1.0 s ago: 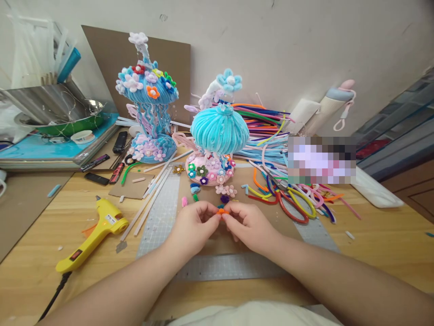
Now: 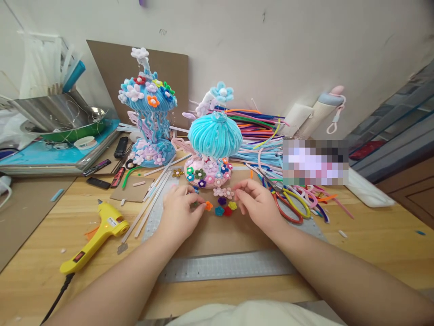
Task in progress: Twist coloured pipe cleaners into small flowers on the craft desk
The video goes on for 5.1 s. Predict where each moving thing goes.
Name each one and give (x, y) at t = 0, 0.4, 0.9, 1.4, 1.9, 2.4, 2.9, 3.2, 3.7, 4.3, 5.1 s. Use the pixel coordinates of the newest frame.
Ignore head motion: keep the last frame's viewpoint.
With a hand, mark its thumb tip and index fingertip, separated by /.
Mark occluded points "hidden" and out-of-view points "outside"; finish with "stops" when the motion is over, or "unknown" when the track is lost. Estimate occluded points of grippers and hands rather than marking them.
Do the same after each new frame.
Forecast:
orange pipe cleaner flower: (209, 206) (215, 199) stops
green pipe cleaner flower: (194, 201) (194, 201) (194, 201) (194, 201) (195, 199) (203, 201) (222, 223) (226, 223) (226, 224) (224, 215) (218, 214)
small pink pipe cleaner coil: (176, 198) (171, 194) (165, 189) (164, 190) (170, 193) (178, 197) (187, 202) stops
left hand: (206, 204)/(205, 207) (185, 185)/(188, 182) (167, 188)/(167, 185) (168, 191)/(170, 190) (195, 207)/(197, 200) (205, 204)/(205, 203) (226, 229)/(227, 223) (224, 224)/(230, 221) (224, 222)/(224, 220) (219, 216)/(221, 220) (215, 218)/(215, 222)
right hand: (236, 191)/(234, 193) (235, 189)/(232, 189) (218, 228)/(207, 205) (224, 209)/(215, 205) (239, 189)/(232, 192) (236, 193)/(232, 193) (222, 217)/(219, 220) (225, 216)/(225, 220) (225, 216)/(222, 220) (226, 208)/(225, 211) (220, 214)/(219, 213)

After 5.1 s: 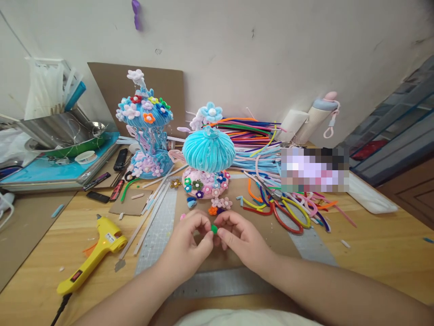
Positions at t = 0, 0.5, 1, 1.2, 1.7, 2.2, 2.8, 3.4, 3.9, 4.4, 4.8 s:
green pipe cleaner flower: (214, 229) (216, 232) (218, 235) (218, 236) (218, 231) (217, 228) (216, 226) (216, 238) (216, 237) (217, 235) (215, 232)
left hand: (211, 232)/(211, 237) (214, 235)/(214, 239) (217, 238)/(215, 242) (216, 240)/(213, 244) (215, 237)/(217, 241) (212, 231)/(214, 229) (211, 229)/(214, 229) (216, 233)/(216, 237) (215, 234)/(215, 238) (217, 234)/(215, 236) (213, 232)/(215, 234)
right hand: (216, 228)/(216, 227) (216, 233)/(217, 232) (219, 235)/(219, 236) (221, 235)/(220, 237) (219, 229)/(219, 230) (217, 226)/(219, 234) (215, 229)/(214, 230) (220, 238)/(219, 246) (221, 234)/(220, 242) (223, 236)/(222, 242) (220, 233)/(218, 235)

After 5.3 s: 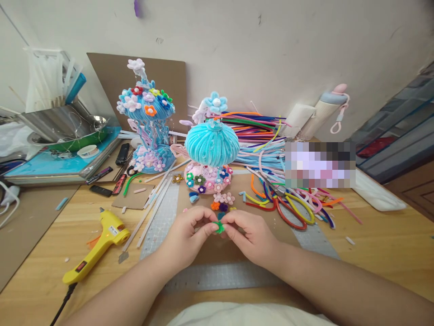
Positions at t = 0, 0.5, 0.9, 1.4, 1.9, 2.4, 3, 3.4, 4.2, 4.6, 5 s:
green pipe cleaner flower: (220, 227) (221, 239) (222, 253) (220, 240) (221, 230) (221, 230) (221, 232) (223, 243) (222, 237) stops
left hand: (219, 225)/(218, 227) (224, 234)/(217, 232) (226, 249)/(217, 240) (223, 237)/(228, 230) (221, 227)/(228, 232) (219, 229)/(222, 229) (223, 233)/(221, 229) (229, 251)/(223, 241) (226, 244)/(221, 239) (225, 240)/(222, 235) (225, 240)/(223, 241)
right hand: (225, 228)/(221, 231) (229, 236)/(224, 243) (227, 248)/(225, 256) (224, 233)/(231, 228) (222, 228)/(227, 225) (226, 224)/(225, 229) (229, 231)/(225, 233) (229, 241)/(228, 242) (227, 237)/(227, 237) (228, 234)/(227, 234) (225, 233)/(225, 231)

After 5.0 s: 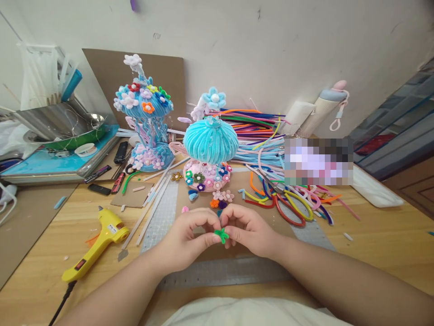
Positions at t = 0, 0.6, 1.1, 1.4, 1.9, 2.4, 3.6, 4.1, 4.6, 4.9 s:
green pipe cleaner flower: (222, 235) (219, 223) (218, 224) (220, 224) (219, 220) stops
left hand: (224, 237)/(222, 238) (220, 228)/(217, 225) (221, 229)/(216, 229) (222, 228)/(221, 224) (223, 224)/(220, 227) (223, 224)/(217, 228) (222, 222)/(218, 221) (222, 224)/(218, 225) stops
right hand: (225, 230)/(224, 228) (224, 219)/(224, 223) (225, 229)/(224, 233) (228, 225)/(231, 235) (226, 226)/(226, 235) (224, 226)/(221, 230) (221, 221)/(223, 223) (221, 224)/(225, 227) (220, 224)/(220, 220) (222, 228)/(221, 226)

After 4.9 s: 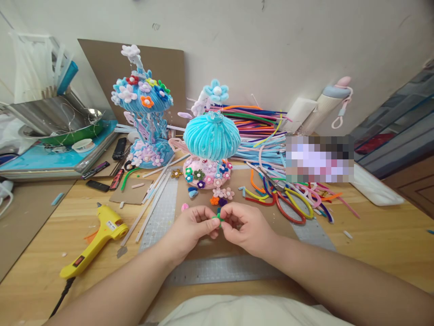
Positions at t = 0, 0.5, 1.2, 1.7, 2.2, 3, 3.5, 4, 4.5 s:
left hand: (222, 220)/(217, 225) (222, 220)/(217, 224) (219, 216)/(220, 225) (223, 223)/(222, 229) (221, 222)/(221, 226) (224, 226)/(225, 233) (217, 214)/(217, 212) (223, 224)/(219, 225) (219, 218)/(217, 218)
right hand: (222, 225)/(221, 224) (223, 223)/(221, 223) (224, 223)/(223, 226) (225, 226)/(226, 231) (222, 222)/(224, 222) (227, 229)/(224, 229) (222, 218)/(222, 216) (223, 225)/(225, 229) (222, 221)/(221, 223)

